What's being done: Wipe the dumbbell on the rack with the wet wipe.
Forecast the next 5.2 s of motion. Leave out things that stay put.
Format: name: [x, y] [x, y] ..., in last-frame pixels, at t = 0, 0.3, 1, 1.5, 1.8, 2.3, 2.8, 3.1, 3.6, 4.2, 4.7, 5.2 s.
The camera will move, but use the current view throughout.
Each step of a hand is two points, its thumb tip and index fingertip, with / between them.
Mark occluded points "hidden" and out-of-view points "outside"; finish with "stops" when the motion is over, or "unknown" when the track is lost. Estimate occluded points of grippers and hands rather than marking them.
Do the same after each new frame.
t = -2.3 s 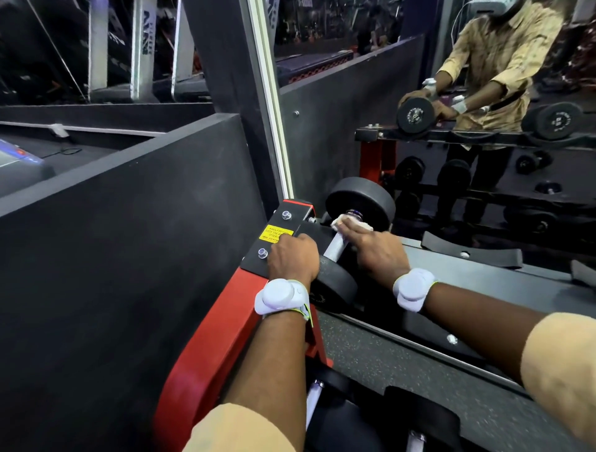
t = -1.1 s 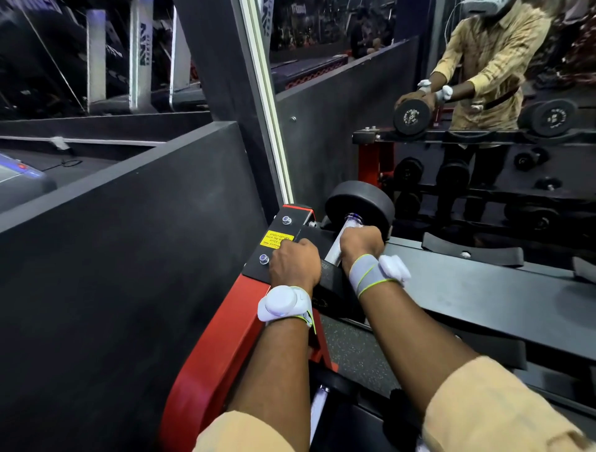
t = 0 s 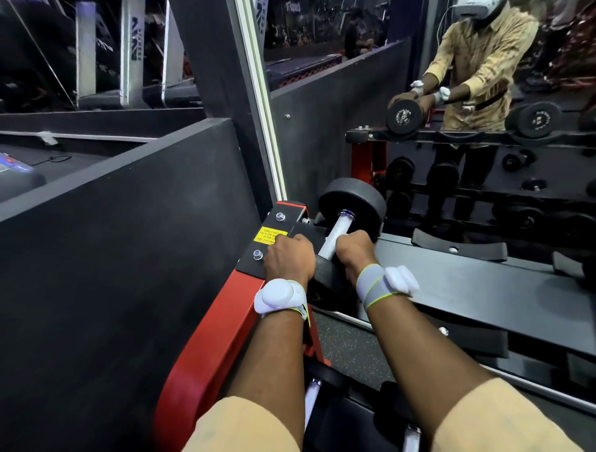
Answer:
white wet wipe: hidden hidden [320, 244] [344, 232] [392, 245] outside outside outside outside outside hidden hidden
left hand: [291, 239]/[287, 246] [291, 238]/[285, 245] [290, 237]/[286, 244] [296, 237]/[291, 239] [349, 230]/[353, 225] outside outside outside outside outside outside outside
right hand: [336, 244]/[335, 248] [332, 261]/[330, 266] [342, 257]/[319, 238] [357, 238]/[343, 233] [405, 246]/[391, 241] outside outside outside outside outside outside outside

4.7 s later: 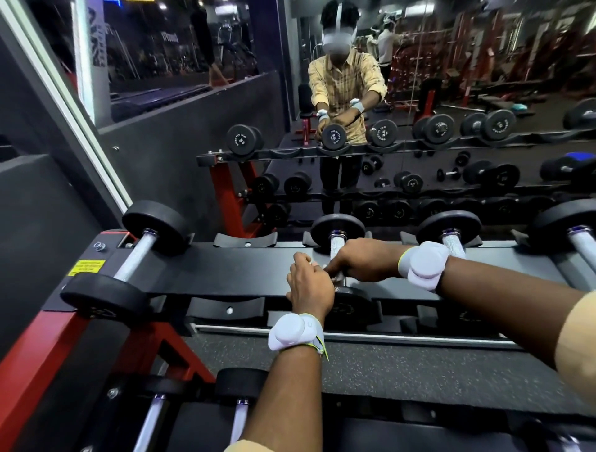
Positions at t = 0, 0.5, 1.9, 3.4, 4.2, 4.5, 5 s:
left hand: [311, 265]/[314, 262] [311, 263]/[314, 263] [313, 262]/[316, 264] [304, 285]/[309, 281] [310, 275]/[309, 269] [314, 277]/[314, 268] [314, 277]/[316, 268]
right hand: [349, 273]/[328, 283] [350, 277]/[327, 286] [349, 277]/[353, 282] [337, 276]/[319, 281] [349, 261]/[336, 261] [355, 264]/[336, 259] [346, 252]/[328, 243]

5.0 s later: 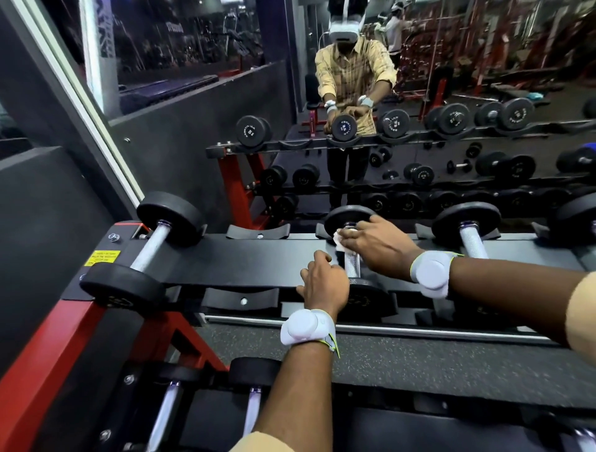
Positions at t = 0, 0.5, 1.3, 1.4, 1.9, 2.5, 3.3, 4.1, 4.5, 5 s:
white wet wipe: [343, 241] [342, 242] [350, 228] [354, 227] [361, 231] [361, 232] [366, 270] [343, 237] [342, 252] [350, 268]
right hand: [362, 244]/[343, 235] [356, 239]/[332, 233] [357, 228]/[361, 233] [358, 229]/[362, 233] [364, 233]/[372, 238] [360, 233]/[363, 246] [366, 276]/[373, 279] [366, 242]/[337, 239] [374, 249]/[338, 246] [365, 263]/[337, 270]

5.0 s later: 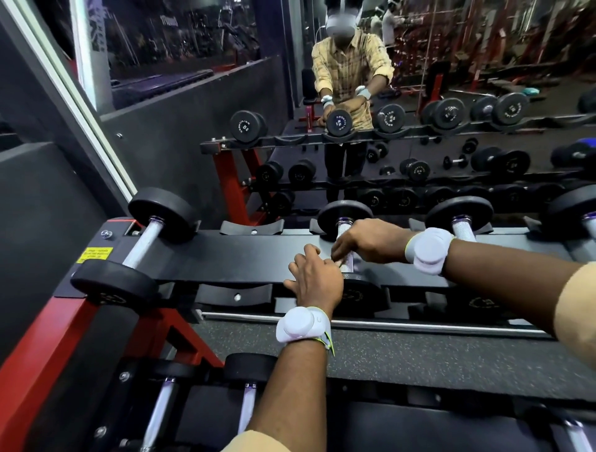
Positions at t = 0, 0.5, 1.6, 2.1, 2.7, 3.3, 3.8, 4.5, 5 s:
white wet wipe: [343, 263] [338, 257] [453, 321] [580, 350] outside [505, 255] hidden hidden hidden
left hand: [322, 263]/[321, 252] [321, 261]/[320, 252] [430, 318]/[425, 307] [549, 344]/[541, 332] outside [473, 256]/[466, 244] [459, 264]/[457, 249] stops
right hand: [358, 257]/[329, 265] [370, 255]/[332, 258] [474, 330]/[461, 338] outside/[580, 353] outside [517, 255]/[495, 249] [508, 267]/[510, 281] [509, 259]/[494, 279] [503, 265]/[477, 278]

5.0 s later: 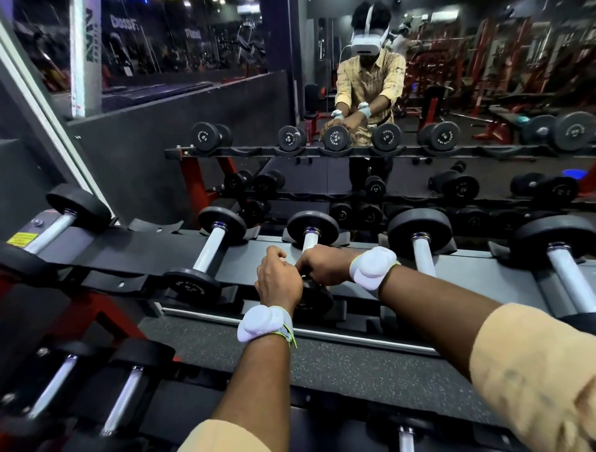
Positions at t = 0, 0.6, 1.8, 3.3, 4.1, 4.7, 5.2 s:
white wet wipe: hidden hidden hidden hidden hidden [299, 235] [334, 252]
right hand: [317, 273]/[298, 283] [324, 274]/[313, 284] [325, 270]/[328, 272] [311, 264]/[299, 266] [313, 258]/[295, 262] [316, 244]/[295, 241] [336, 250]/[338, 254]

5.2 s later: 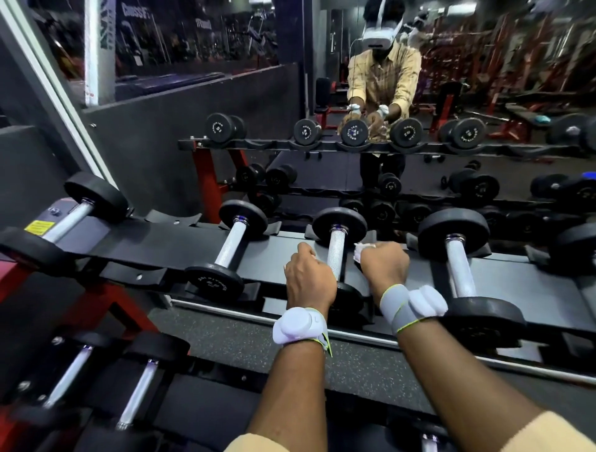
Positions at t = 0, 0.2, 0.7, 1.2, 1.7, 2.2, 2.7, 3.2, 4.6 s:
white wet wipe: [361, 251] [342, 233] [345, 236] [347, 275] [357, 277] [500, 278] [487, 290] hidden hidden
left hand: [307, 263]/[315, 256] [308, 264]/[315, 257] [309, 264]/[314, 257] [306, 264]/[312, 256] [311, 253]/[311, 253] [437, 286]/[436, 283] [465, 280]/[433, 295] [460, 284]/[444, 296] [450, 285]/[440, 291]
right hand: [364, 249]/[365, 253] [341, 236]/[342, 241] [339, 241]/[338, 248] [343, 284]/[341, 288] [366, 285]/[356, 281] [514, 272]/[506, 271] [516, 299]/[475, 294] [492, 282]/[469, 298] [490, 297]/[476, 303]

